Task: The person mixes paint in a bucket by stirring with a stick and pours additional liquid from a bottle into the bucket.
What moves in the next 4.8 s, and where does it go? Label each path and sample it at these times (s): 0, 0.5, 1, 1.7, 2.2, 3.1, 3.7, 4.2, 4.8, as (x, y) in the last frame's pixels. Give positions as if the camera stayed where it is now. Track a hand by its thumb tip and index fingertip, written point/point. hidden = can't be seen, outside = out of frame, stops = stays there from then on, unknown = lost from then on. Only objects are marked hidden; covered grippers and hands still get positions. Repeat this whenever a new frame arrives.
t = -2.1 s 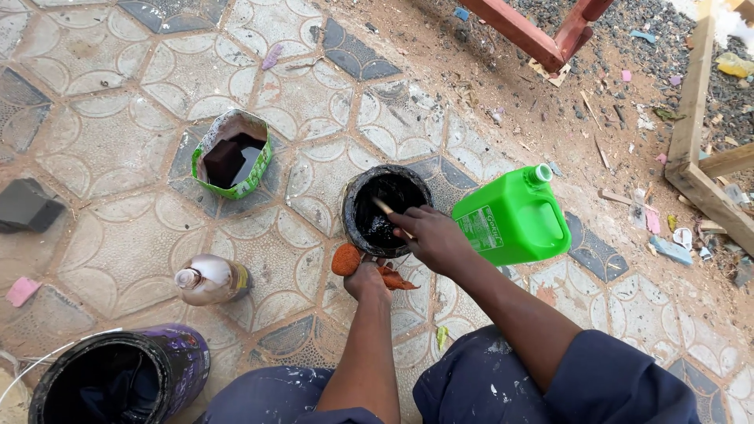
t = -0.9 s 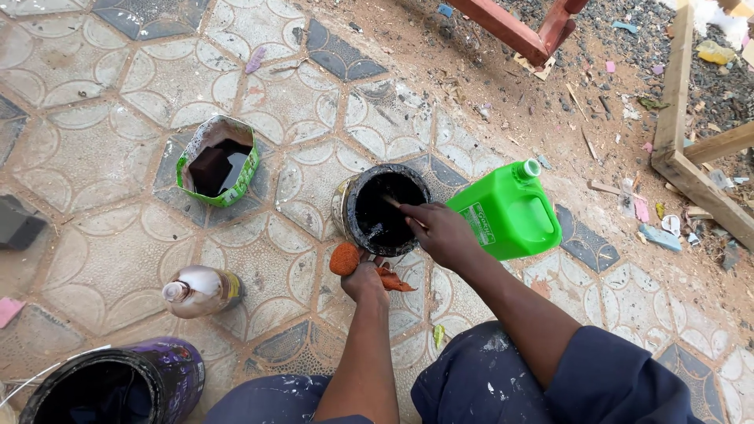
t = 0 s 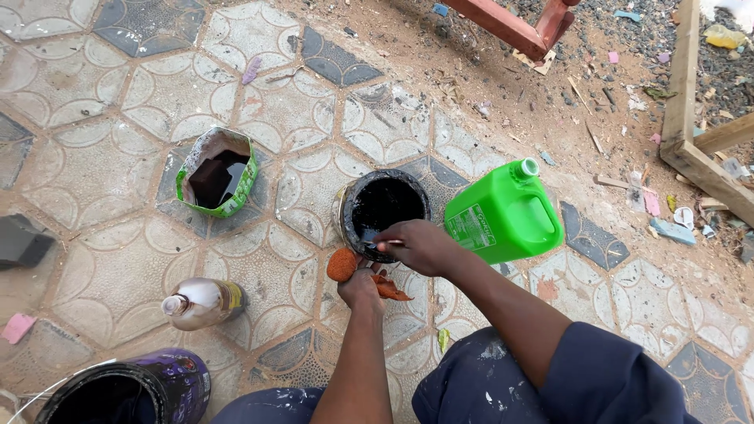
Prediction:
wooden stirring stick: (386, 243) (385, 176) stops
orange cloth pad: (356, 270) (332, 248) (381, 235) (334, 244) (380, 232) (505, 172) (552, 188) (534, 204) (477, 231)
green plastic jerrycan: (504, 216) (504, 216) (504, 216) (504, 216) (504, 216) (504, 216) (494, 224) (460, 242) (439, 254)
white jerrycan cap: (529, 167) (529, 167) (529, 167) (529, 167) (529, 167) hidden hidden hidden (491, 199)
left hand: (370, 275)/(349, 259) (343, 233)/(327, 242) (387, 269)/(375, 265) (322, 218)/(315, 232) (370, 187)/(377, 218) (464, 219)/(460, 217) (506, 158)/(492, 156) (488, 177)/(478, 180) (463, 193)/(452, 199)
right hand: (383, 244)/(377, 240) (412, 196)/(444, 175) (370, 246)/(364, 237) (327, 267)/(337, 220) (389, 194)/(386, 216) (510, 139)/(525, 147) (568, 188)/(568, 195) (535, 206)/(537, 219) (461, 252)/(467, 238)

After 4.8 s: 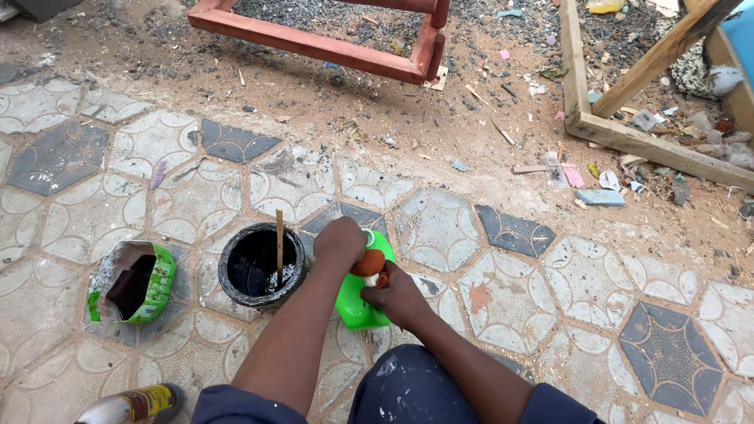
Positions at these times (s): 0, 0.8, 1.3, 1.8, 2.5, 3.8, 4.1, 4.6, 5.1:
orange cloth pad: (371, 269) (397, 220) (372, 226) (364, 278) (359, 236) (381, 271) (379, 271) (370, 290) (446, 262)
green plastic jerrycan: (358, 294) (365, 277) (360, 297) (350, 378) (352, 326) (355, 299) (356, 297) (356, 278) (407, 270)
white jerrycan cap: (366, 238) (350, 276) (326, 273) (323, 295) (313, 290) (340, 248) (344, 245) (367, 251) (367, 251)
left hand: (351, 235)/(350, 242) (359, 271)/(358, 289) (350, 262)/(349, 283) (342, 284)/(347, 296) (346, 273)/(348, 291) (359, 244)/(358, 263) (359, 248)/(352, 263) (348, 247)/(333, 258) (374, 297)/(372, 297)
right hand: (355, 296)/(368, 277) (392, 227)/(399, 210) (361, 228)/(368, 218) (352, 282)/(352, 276) (346, 256)/(360, 230) (363, 230)/(364, 232) (362, 230)/(363, 232) (363, 270)/(367, 277) (451, 231)/(448, 224)

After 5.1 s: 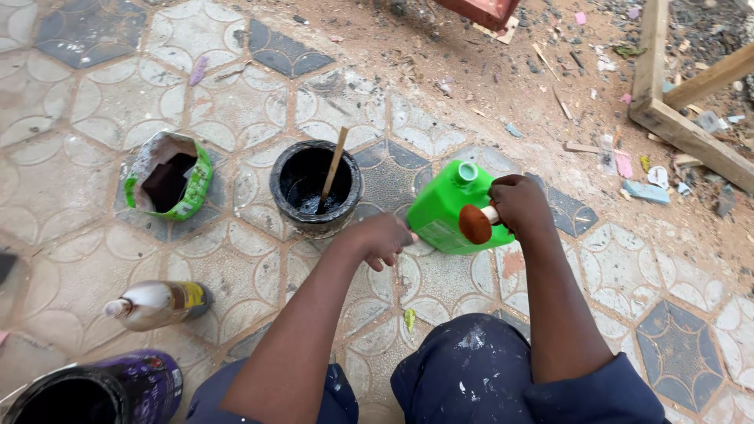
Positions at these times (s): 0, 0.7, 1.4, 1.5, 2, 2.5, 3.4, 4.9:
orange cloth pad: (481, 221) (104, 317) (195, 267) (193, 238) (191, 204) (220, 183) (234, 181) (236, 178)
plastic bottle with yellow label: (161, 304) (161, 304) (243, 265) (268, 246) (359, 186) (393, 174) (413, 149) (405, 130)
left hand: (412, 239)/(405, 240) (130, 327)/(95, 320) (188, 274)/(195, 259) (214, 240)/(204, 221) (208, 186)/(200, 189) (241, 165)/(224, 164) (256, 172)/(237, 164) (257, 177)/(242, 168)
right hand: (493, 192)/(490, 184) (207, 315)/(200, 289) (233, 309)/(225, 233) (258, 295)/(252, 220) (366, 218)/(353, 160) (384, 200)/(375, 144) (404, 175)/(393, 128) (373, 143)/(378, 117)

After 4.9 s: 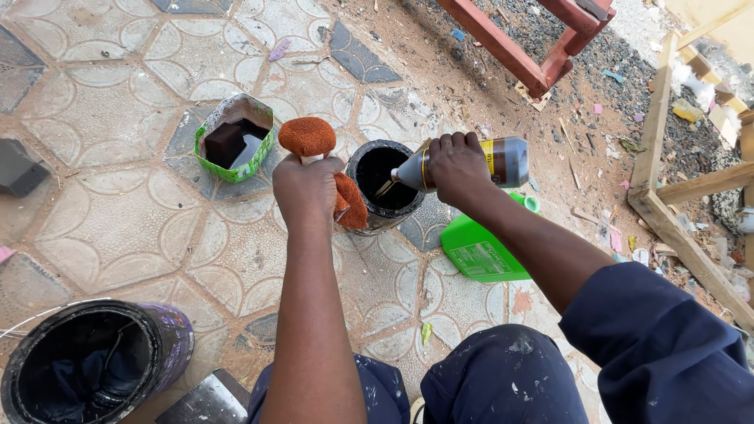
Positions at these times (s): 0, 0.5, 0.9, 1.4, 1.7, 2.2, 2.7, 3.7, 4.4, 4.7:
plastic bottle with yellow label: (465, 165) (461, 162) (453, 164) (449, 171) (444, 166) (447, 167) (447, 161) (443, 164) (442, 181) (419, 189)
right hand: (431, 170)/(441, 148) (428, 166)/(431, 149) (421, 167)/(423, 159) (419, 172)/(420, 158) (417, 168)/(418, 149) (413, 168)/(419, 167) (409, 163)/(416, 161) (409, 163)/(414, 160) (411, 179)/(418, 176) (412, 200)/(408, 164)

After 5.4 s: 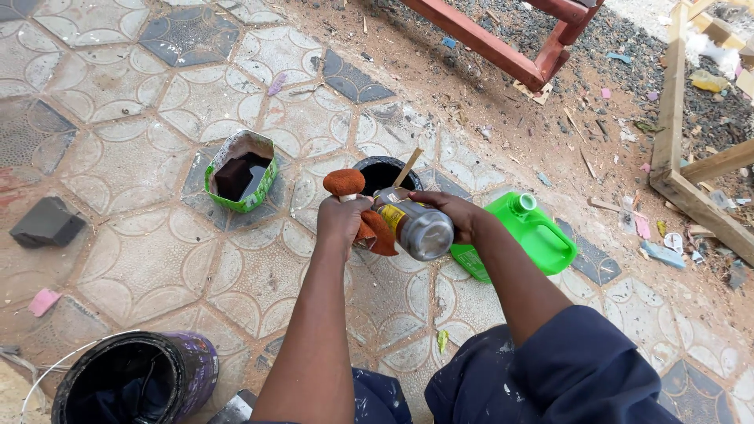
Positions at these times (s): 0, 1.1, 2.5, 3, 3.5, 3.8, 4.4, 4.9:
orange cloth pad: (356, 204) (319, 181) (326, 173) (322, 181) (320, 194) (321, 196) (324, 194) (327, 195)
plastic bottle with yellow label: (412, 224) (394, 164) (396, 151) stops
left hand: (372, 200)/(363, 197) (334, 165)/(324, 168) (355, 163)/(344, 155) (347, 178)/(330, 168) (341, 197)/(322, 188) (345, 196)/(326, 189) (350, 198)/(335, 193) (352, 195)/(334, 191)
right hand: (414, 200)/(410, 199) (370, 208)/(392, 167) (372, 182)/(398, 150) (375, 184)/(398, 157) (378, 181)/(397, 156) stops

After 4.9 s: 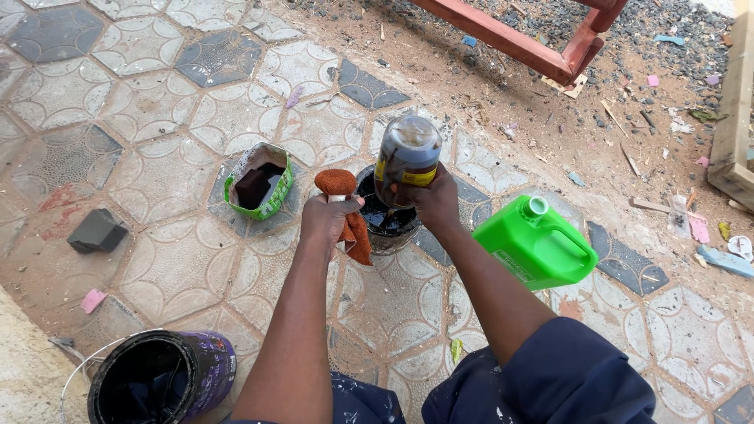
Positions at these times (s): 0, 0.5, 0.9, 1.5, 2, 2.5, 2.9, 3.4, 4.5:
orange cloth pad: (343, 203) (338, 194) stops
left hand: (365, 202)/(351, 199) (356, 182)/(348, 186) (348, 170)/(344, 173) (346, 167)/(340, 173) (348, 169)/(341, 173) (348, 170)/(341, 175) (349, 170)/(343, 174) (353, 171)/(349, 176) (350, 172)/(350, 178)

